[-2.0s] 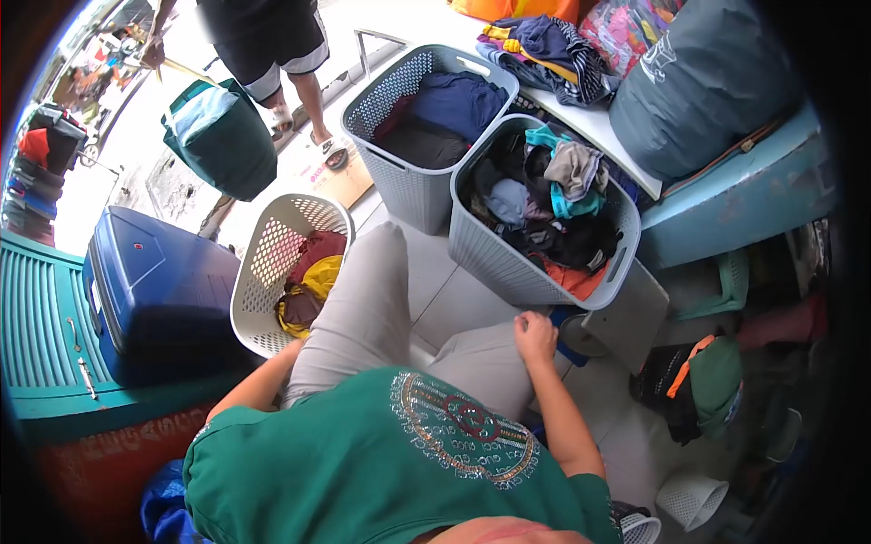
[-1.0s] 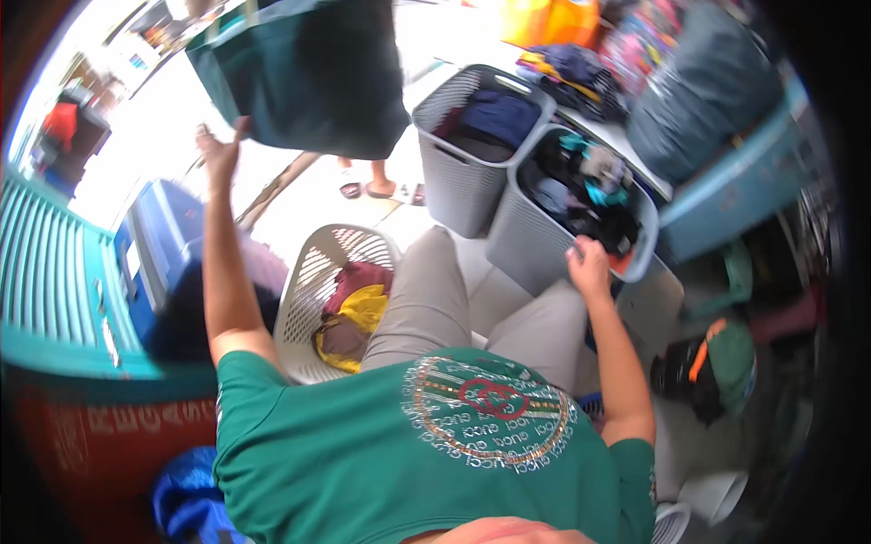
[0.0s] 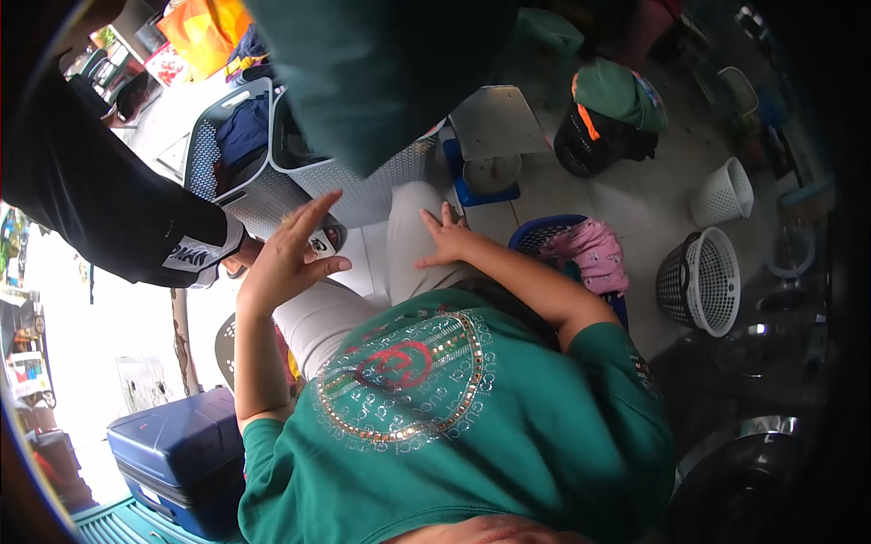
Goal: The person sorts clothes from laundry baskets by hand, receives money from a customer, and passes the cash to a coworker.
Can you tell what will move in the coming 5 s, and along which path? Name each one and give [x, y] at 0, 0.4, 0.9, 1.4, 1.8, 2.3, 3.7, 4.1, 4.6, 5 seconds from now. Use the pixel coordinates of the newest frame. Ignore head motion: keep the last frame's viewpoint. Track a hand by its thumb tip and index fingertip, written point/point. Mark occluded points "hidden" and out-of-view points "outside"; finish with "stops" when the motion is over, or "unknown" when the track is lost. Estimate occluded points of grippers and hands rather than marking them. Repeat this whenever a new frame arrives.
dark green tote bag: [381, 75] [381, 75] [381, 75] [381, 75] [381, 75] [381, 75] [483, 81] [479, 87] [474, 94] [479, 96]
left hand: [351, 270]/[336, 195] [259, 280]/[294, 261] [262, 264]/[289, 244] [264, 258]/[287, 240] stops
right hand: [418, 269]/[426, 210] [481, 230]/[494, 212] [510, 230]/[524, 229] [514, 216]/[524, 220] [521, 219]/[525, 223] [526, 220]/[525, 221] [493, 78]/[501, 76] unknown

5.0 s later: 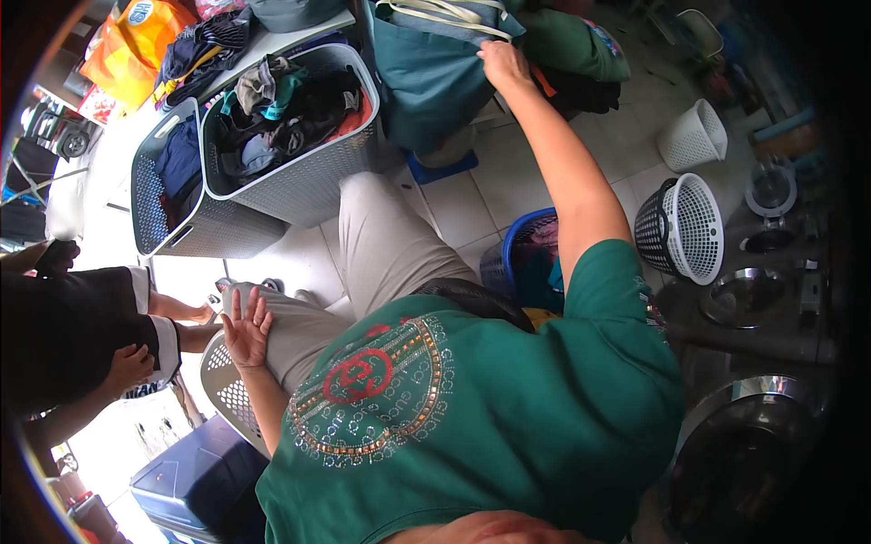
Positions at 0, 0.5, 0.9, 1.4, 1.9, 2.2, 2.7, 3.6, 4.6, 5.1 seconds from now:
dark green tote bag: [435, 75] [448, 87] [457, 81] [457, 81] [457, 81] [457, 81] [457, 81] [447, 80] [456, 84] [442, 87]
light blue towel: [446, 14] [446, 14] [446, 14] [446, 14] [446, 14] [446, 14] [446, 14] [446, 14] outside outside
left hand: [221, 315]/[238, 289] [223, 312]/[241, 287] [227, 312]/[244, 287] [234, 306]/[254, 286] [234, 296]/[253, 283] [234, 297]/[254, 283] [236, 306]/[254, 288] [223, 309]/[241, 285] [220, 303]/[241, 279] [219, 303]/[240, 278]
right hand: [480, 47]/[483, 54] [513, 61]/[520, 63] [548, 112]/[562, 86] [507, 301]/[508, 274] [509, 304]/[507, 277] [511, 303]/[507, 276] [508, 300]/[504, 277] [439, 34]/[428, 26] outside [403, 48]/[402, 44]

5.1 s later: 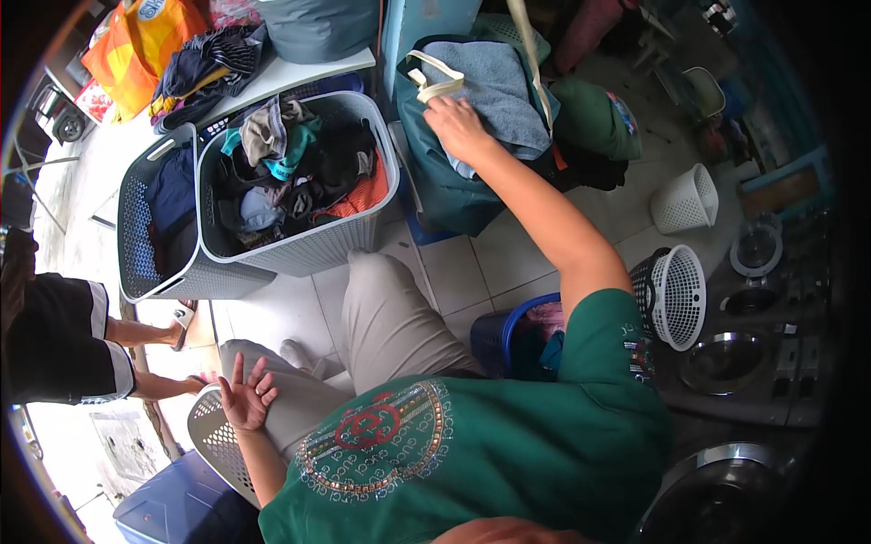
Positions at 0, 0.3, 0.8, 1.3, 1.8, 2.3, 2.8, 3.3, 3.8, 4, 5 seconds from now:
dark green tote bag: [460, 160] [460, 147] [466, 150] [467, 153] [465, 154] [473, 145] [469, 157] [467, 165] [483, 218] [510, 271] [556, 239]
right hand: [432, 123]/[431, 117] [422, 110]/[435, 95] [429, 140]/[441, 131] [421, 189]/[429, 187] [459, 138]/[458, 138] [446, 151]/[444, 136] [445, 85]/[477, 76] [491, 88]/[501, 101] [434, 215]/[470, 221] [492, 249]/[518, 257] [600, 210]/[597, 219]

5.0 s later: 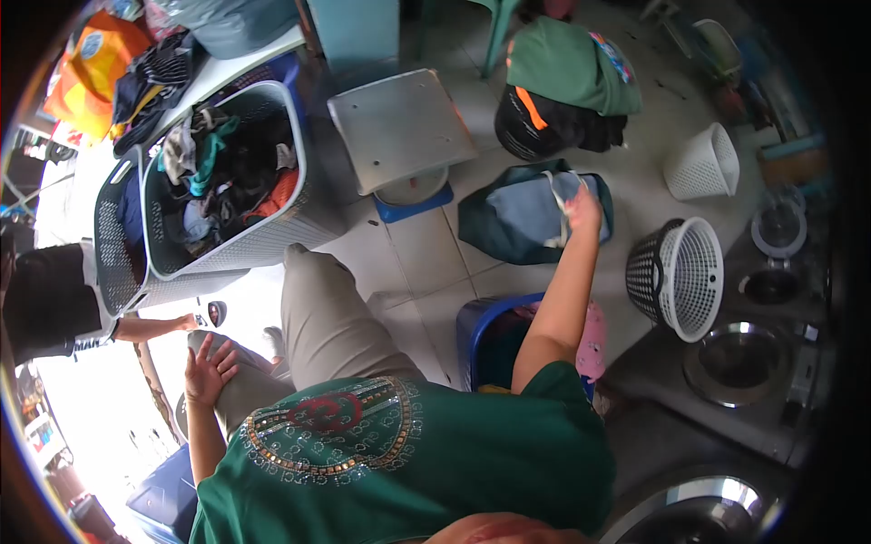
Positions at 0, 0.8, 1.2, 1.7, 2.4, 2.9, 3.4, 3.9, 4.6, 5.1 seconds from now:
black garment: [139, 267] [139, 267] [139, 267] [139, 267] [139, 267] [139, 267] [139, 267] [161, 240] [70, 220] [148, 234]
left hand: [188, 346]/[211, 333] [195, 362]/[174, 347] unknown
right hand: [584, 179]/[580, 190] [318, 272]/[335, 229] [260, 329]/[236, 306] [262, 338]/[235, 318] [253, 313]/[236, 279] [248, 309]/[234, 278] [247, 305]/[238, 274] [244, 293]/[242, 261] [233, 300]/[234, 274] [250, 306]/[248, 279]

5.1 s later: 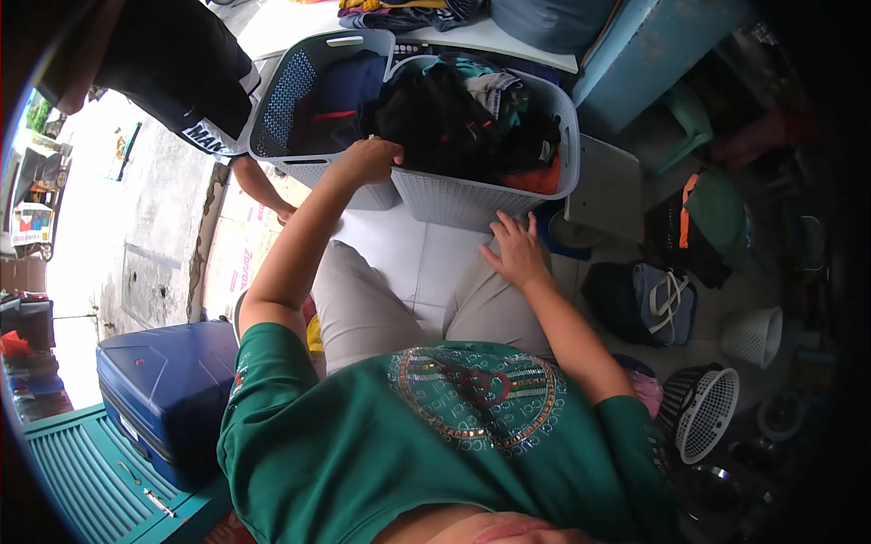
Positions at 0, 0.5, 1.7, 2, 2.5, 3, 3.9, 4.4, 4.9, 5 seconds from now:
black garment: [415, 116] [428, 107] [396, 115] [405, 127] [409, 200] hidden hidden outside stops
dark navy garment: hidden [386, 125] [386, 125] [386, 125] [386, 125] [386, 125] [389, 56] [386, 123] [396, 125] [396, 125]
left hand: [382, 165]/[395, 163] [438, 148]/[430, 146] [399, 185]/[424, 146] [383, 125]/[394, 113] [436, 144]/[461, 136] outside [348, 36]/[341, 35] [352, 103]/[350, 93] [307, 56]/[296, 56] [271, 53]/[269, 56]

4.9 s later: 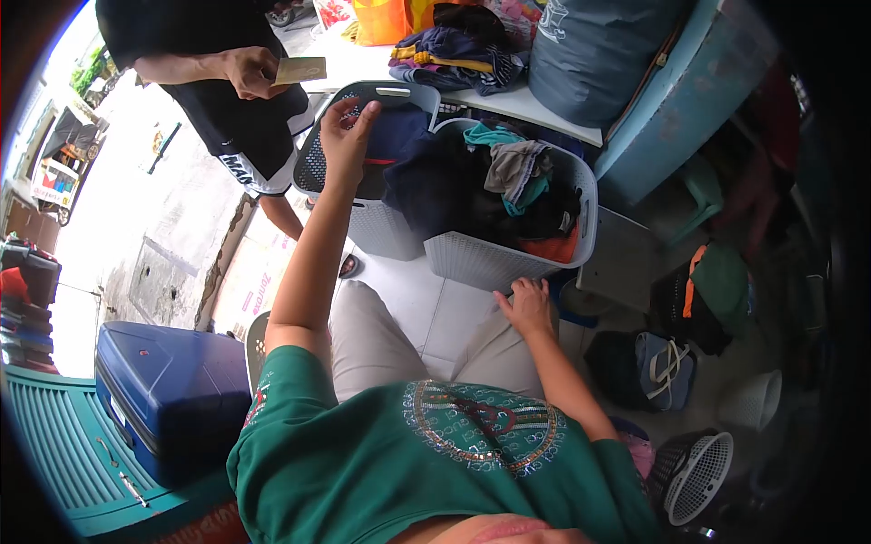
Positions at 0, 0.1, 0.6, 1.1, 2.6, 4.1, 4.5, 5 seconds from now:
yellow banknote: [299, 69] [299, 69] [302, 105] [453, 228] [815, 327] [809, 326] [809, 331] [803, 329]
left hand: [370, 106]/[358, 103] [341, 97]/[335, 98] [308, 106]/[303, 105] [438, 229]/[440, 225] [417, 282]/[419, 283] [422, 293]/[424, 292] stops
right hand: [500, 293]/[517, 287] [501, 293]/[517, 288] [502, 297]/[519, 292] [502, 299]/[518, 293] [810, 333]/[810, 336] [807, 333]/[803, 354] [807, 339]/[804, 355] [802, 337]/[798, 351]

